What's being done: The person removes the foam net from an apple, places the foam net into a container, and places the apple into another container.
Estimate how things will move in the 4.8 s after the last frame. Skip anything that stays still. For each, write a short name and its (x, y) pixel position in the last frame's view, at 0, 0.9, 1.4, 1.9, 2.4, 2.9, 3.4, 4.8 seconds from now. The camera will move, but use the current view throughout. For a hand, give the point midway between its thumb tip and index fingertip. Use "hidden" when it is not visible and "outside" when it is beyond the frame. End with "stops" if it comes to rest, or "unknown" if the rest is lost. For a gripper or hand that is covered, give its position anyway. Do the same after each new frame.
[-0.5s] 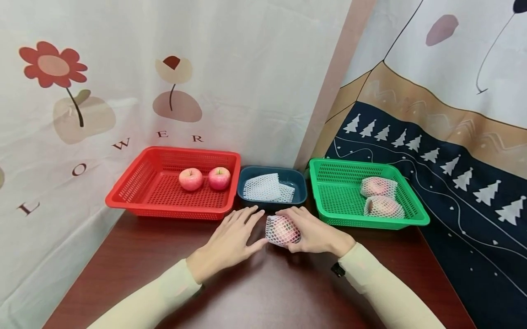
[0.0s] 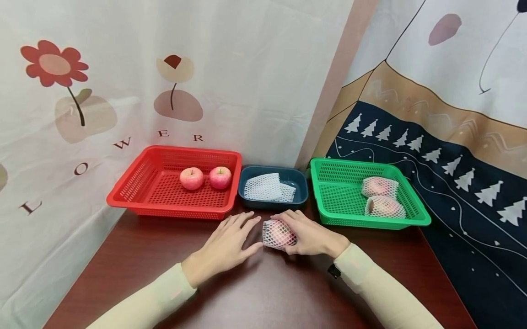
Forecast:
red apple: (282, 234) (281, 234) (282, 230) (281, 226) (279, 228) (276, 231) (271, 234) (263, 227)
left hand: (253, 231) (254, 235) (255, 231) (259, 229) (263, 231) (266, 233) (270, 234) (262, 230)

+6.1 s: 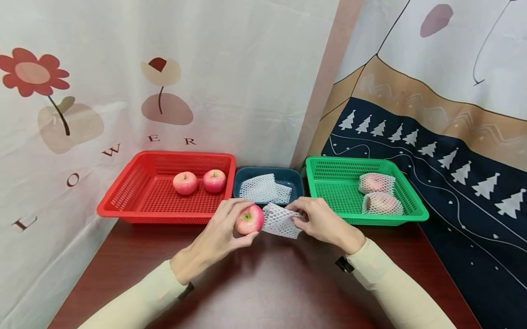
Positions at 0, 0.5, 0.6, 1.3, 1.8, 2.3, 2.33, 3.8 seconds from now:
red apple: (249, 219) (244, 215) (243, 214) (237, 209) (235, 209) (234, 207) (234, 207) (214, 186)
white foam net: (280, 221) (285, 199) (284, 193) (274, 170) (272, 175) (274, 186) (274, 186) (283, 187)
left hand: (248, 221) (242, 216) (241, 214) (236, 209) (234, 209) (232, 207) (232, 207) (211, 186)
right hand: (281, 217) (285, 194) (284, 188) (278, 165) (273, 172) (270, 193) (270, 193) (278, 187)

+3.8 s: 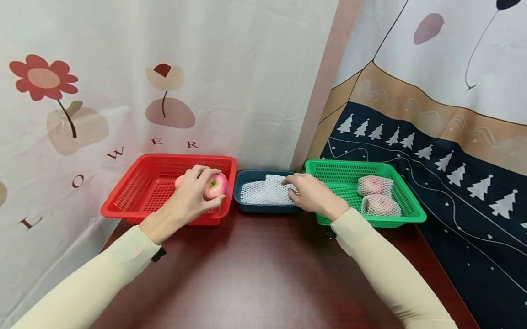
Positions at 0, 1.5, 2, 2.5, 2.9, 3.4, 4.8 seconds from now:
red apple: (215, 186) (212, 196) (211, 198) (210, 200) stops
left hand: (213, 187) (210, 197) unknown
right hand: (278, 188) (308, 185) (314, 183) (319, 181) (324, 179) (334, 176) (366, 199)

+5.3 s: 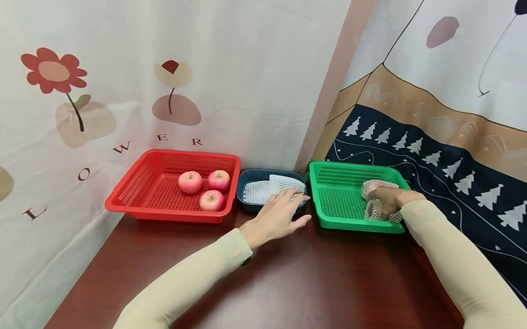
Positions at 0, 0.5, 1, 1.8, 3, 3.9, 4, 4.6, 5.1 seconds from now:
red-yellow apple: (385, 211) (383, 210) (383, 210) (382, 210) (374, 206) (363, 202) (361, 201) (354, 197) (344, 194)
white foam net: (381, 211) (378, 208) (377, 208) (374, 207) (369, 205) (359, 201) (358, 200) (351, 196) (336, 191)
left hand: (303, 208) (316, 205) (318, 201) (318, 201) unknown

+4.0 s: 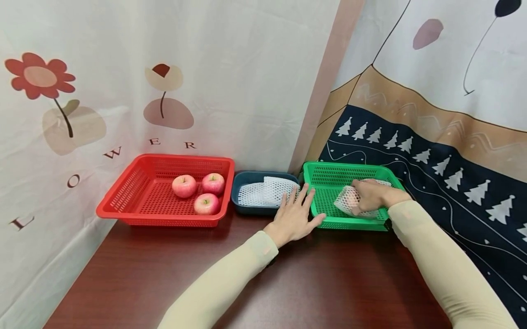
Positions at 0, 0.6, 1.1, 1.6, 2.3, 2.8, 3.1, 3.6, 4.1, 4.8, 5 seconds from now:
red-yellow apple: (355, 200) (348, 197) (339, 194) (332, 193) (314, 200) (299, 213) (289, 222) (281, 231) (278, 235) stops
white foam net: (350, 200) (343, 197) (334, 194) (328, 193) (309, 201) (294, 214) (284, 222) (277, 232) (274, 235) stops
right hand: (345, 200) (337, 197) (328, 194) (321, 194) (304, 201) (289, 213) (279, 221) (271, 233) (268, 234) stops

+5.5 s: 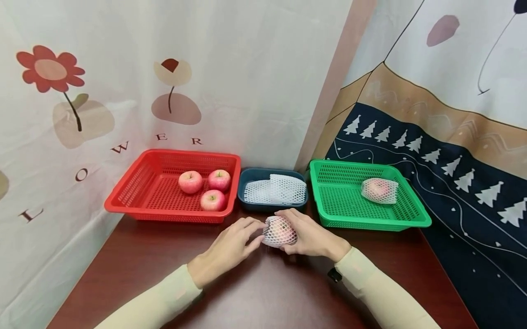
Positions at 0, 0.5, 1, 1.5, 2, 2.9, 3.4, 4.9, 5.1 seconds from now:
red-yellow apple: (282, 230) (280, 231) (276, 233) (269, 230) (264, 226) (258, 222) (257, 220) (239, 210) (239, 209)
white foam net: (279, 231) (279, 231) (279, 232) (280, 230) (278, 227) (275, 221) (275, 220) (270, 195) (267, 192)
left hand: (258, 233) (264, 233) (269, 236) (269, 235) (265, 230) (259, 227) (260, 224) (241, 212) (240, 211)
right hand: (271, 231) (268, 231) (266, 230) (265, 224) (265, 222) (264, 225) (271, 218) (271, 193) (268, 188)

